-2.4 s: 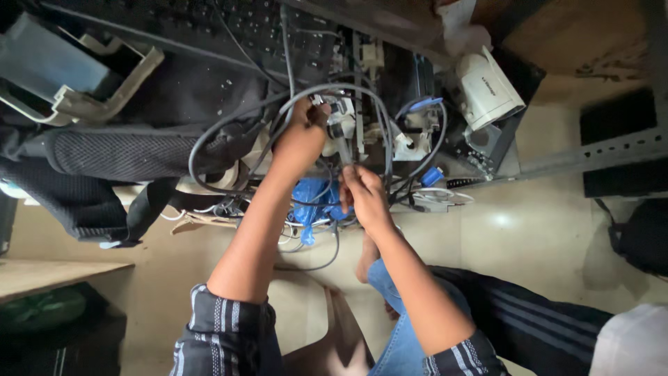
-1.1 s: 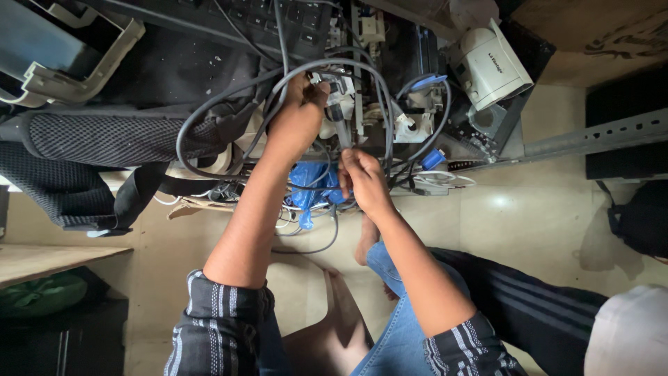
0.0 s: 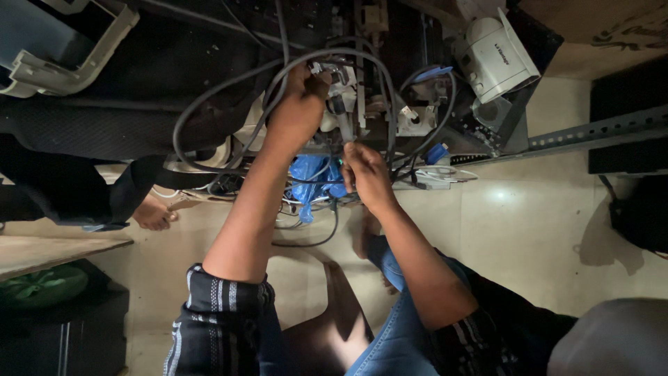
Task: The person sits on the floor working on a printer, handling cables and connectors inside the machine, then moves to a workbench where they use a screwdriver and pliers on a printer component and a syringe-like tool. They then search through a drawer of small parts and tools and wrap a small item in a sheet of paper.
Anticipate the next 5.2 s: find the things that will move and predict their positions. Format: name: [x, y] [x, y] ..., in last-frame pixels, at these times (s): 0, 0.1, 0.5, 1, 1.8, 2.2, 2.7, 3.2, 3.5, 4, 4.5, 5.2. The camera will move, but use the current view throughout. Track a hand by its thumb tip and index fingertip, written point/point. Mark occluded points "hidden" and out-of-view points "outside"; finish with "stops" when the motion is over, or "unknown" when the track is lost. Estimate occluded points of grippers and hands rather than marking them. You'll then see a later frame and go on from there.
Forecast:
left hand: [325, 80]/[316, 65] [324, 81]/[314, 68] [326, 76]/[316, 61] [324, 77]/[317, 74] [327, 76]/[319, 68] [327, 76]/[318, 75] [328, 77]/[324, 64] [326, 78]/[321, 68] [325, 77]/[319, 74] [331, 76]/[325, 78] stops

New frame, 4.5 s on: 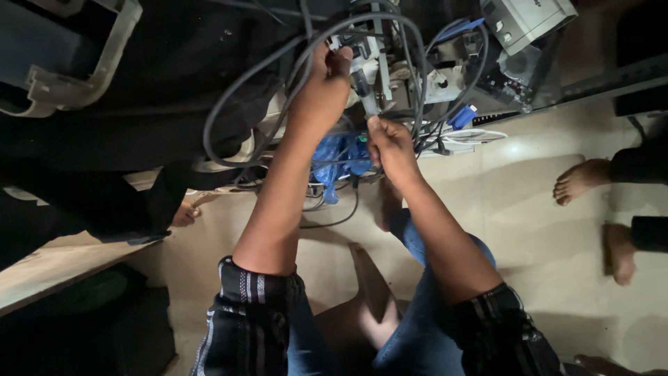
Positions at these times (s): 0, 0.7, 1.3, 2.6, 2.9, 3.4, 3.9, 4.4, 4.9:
left hand: [346, 53]/[336, 57] [346, 50]/[336, 51] [343, 45]/[334, 47] [338, 42]/[331, 40] [338, 44]/[330, 51] [339, 45]/[331, 48] [340, 43]/[339, 42] stops

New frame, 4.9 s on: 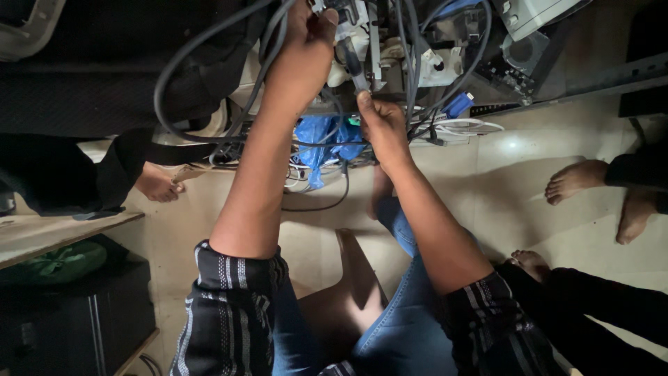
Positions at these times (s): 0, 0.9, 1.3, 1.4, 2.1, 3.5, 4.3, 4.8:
left hand: [332, 14]/[326, 13] [330, 15]/[322, 11] [331, 15]/[326, 11] [330, 17]/[325, 19] [329, 16]/[324, 12] [328, 18]/[323, 12] [326, 20]/[319, 19] [324, 31]/[314, 23]
right hand: [364, 95]/[374, 127] [364, 95]/[375, 126] [365, 95]/[376, 126] [365, 95]/[376, 126] [364, 95]/[375, 125] [361, 99]/[363, 129] [358, 99]/[358, 123] [353, 96]/[357, 120]

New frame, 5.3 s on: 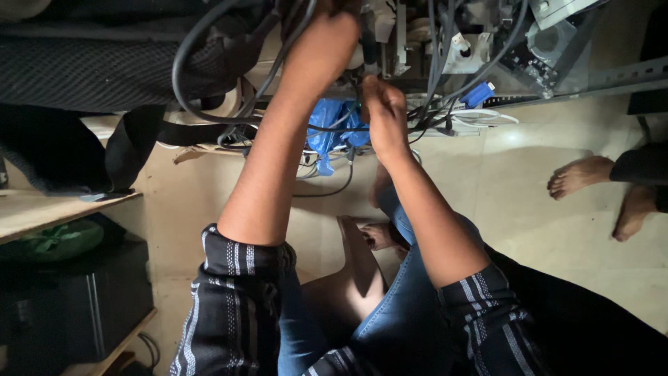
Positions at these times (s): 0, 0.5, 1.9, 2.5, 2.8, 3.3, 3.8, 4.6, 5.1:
plastic syringe with black ink: [371, 62] [368, 63] [372, 60] [378, 69] [378, 72] [379, 71] [380, 71] [393, 75] [397, 80]
left hand: [347, 22]/[343, 19] [345, 11]/[343, 8] [346, 19]/[350, 18] [346, 24]/[346, 21] [349, 18]/[347, 28] [347, 17]/[346, 32] [355, 29]/[351, 34] [355, 24]/[351, 25] [355, 17]/[350, 24]
right hand: [369, 79]/[371, 107] [366, 75]/[370, 104] [371, 70]/[375, 104] [384, 85]/[382, 113] [381, 83]/[386, 113] [382, 83]/[386, 111] [385, 82]/[387, 107] [402, 85]/[389, 87] [409, 81]/[389, 93]

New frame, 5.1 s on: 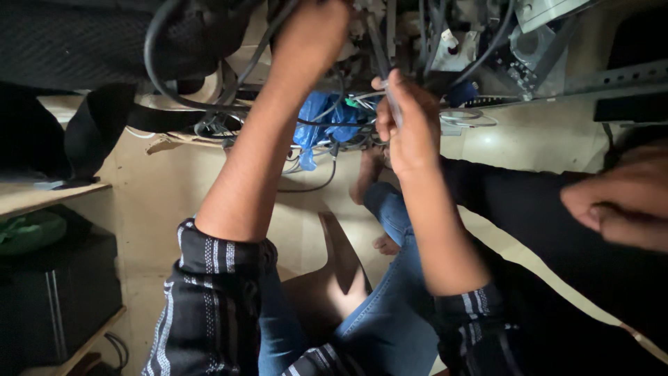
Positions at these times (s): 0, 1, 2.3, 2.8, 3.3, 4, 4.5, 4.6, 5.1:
plastic syringe with black ink: [385, 73] [401, 97] outside outside outside outside outside outside outside
right hand: [397, 75]/[376, 86] [403, 111]/[403, 104] outside outside outside outside outside outside outside

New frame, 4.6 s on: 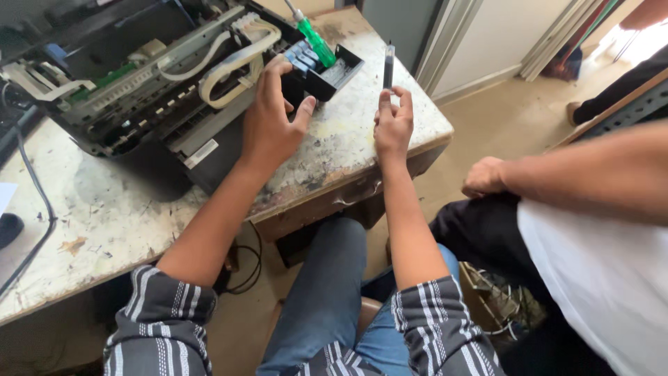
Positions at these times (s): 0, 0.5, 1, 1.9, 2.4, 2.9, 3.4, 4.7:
plastic syringe with black ink: [387, 85] [392, 88] [401, 92] [369, 25] [369, 18] [356, 9] [338, 18] hidden
left hand: [310, 102]/[287, 69] [316, 107]/[297, 62] [352, 217]/[354, 214] [360, 223]/[360, 220] [353, 236]/[353, 231] [354, 236]/[350, 230] [352, 235]/[347, 228] [349, 227]/[348, 223]
right hand: [384, 92]/[387, 90] [389, 95]/[390, 95] [396, 104]/[404, 92] [380, 15]/[394, 0] [392, 11]/outside [375, 0]/outside [353, 9]/outside unknown

